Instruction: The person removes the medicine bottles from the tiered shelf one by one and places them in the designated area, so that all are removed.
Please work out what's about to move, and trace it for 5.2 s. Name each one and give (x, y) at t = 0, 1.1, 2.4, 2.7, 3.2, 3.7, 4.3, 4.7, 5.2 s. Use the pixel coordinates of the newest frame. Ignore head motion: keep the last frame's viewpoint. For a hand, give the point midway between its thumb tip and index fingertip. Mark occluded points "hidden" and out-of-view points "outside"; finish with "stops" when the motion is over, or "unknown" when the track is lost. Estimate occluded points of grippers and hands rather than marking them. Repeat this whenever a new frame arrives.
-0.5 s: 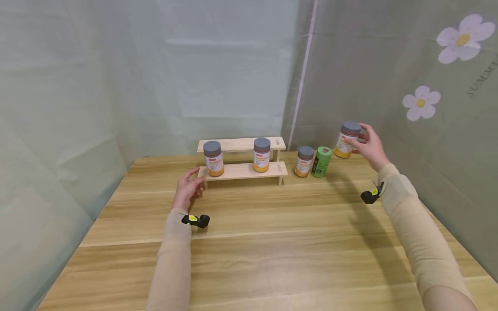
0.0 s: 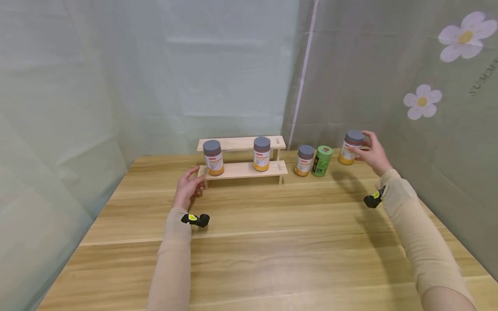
gray-capped medicine bottle with white and orange label: (350, 148) (340, 160) stops
right hand: (347, 138) (336, 150) (338, 149) (337, 143) (328, 136) (306, 140) (287, 142) (278, 144) (264, 147)

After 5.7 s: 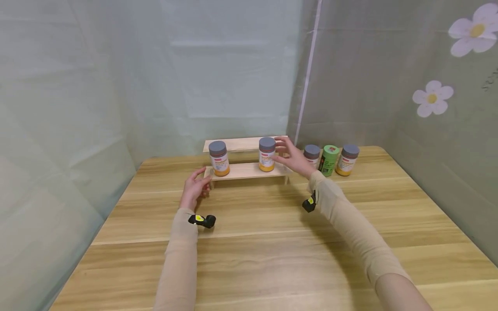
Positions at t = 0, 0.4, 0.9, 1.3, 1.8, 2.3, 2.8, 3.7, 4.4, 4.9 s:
gray-capped medicine bottle with white and orange label: (267, 154) (267, 154) (267, 154) (267, 156) (279, 154) (293, 152) (306, 155) (334, 156) (359, 154) (373, 157)
right hand: (264, 147) (262, 147) (258, 146) (259, 147) (270, 146) (286, 142) (299, 145) (329, 147) (354, 145) (370, 148)

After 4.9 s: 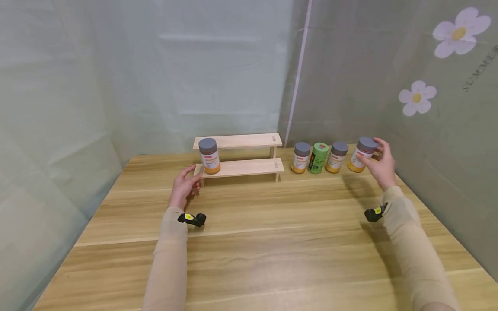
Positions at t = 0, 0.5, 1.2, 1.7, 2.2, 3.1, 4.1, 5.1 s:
right hand: (359, 146) (359, 150) (355, 151) (349, 149) (347, 149) (343, 144) (316, 143) (295, 143)

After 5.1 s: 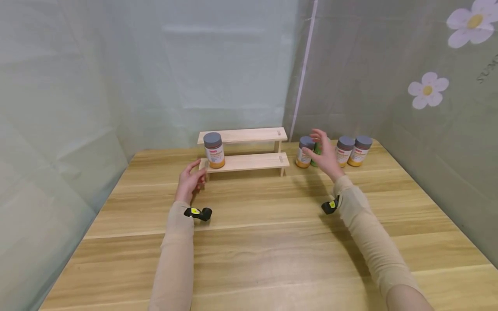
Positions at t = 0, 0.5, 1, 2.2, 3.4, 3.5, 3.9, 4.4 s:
right hand: (300, 138) (287, 140) (272, 142) (237, 149) (208, 141) stops

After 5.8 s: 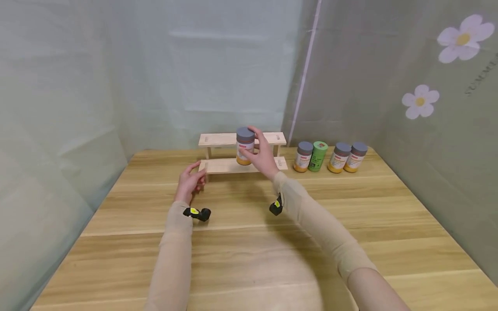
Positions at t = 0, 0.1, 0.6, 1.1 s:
gray-capped medicine bottle with white and orange label: (245, 146) (247, 146) (257, 148) (265, 149)
right hand: (235, 138) (237, 137) (248, 139) (257, 140)

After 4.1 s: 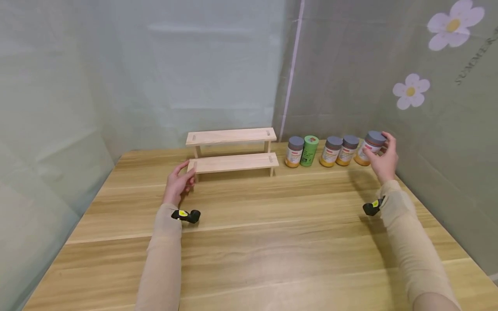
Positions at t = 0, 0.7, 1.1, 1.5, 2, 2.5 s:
right hand: (367, 139) (365, 145) (362, 141) (358, 142) (360, 145) (365, 147)

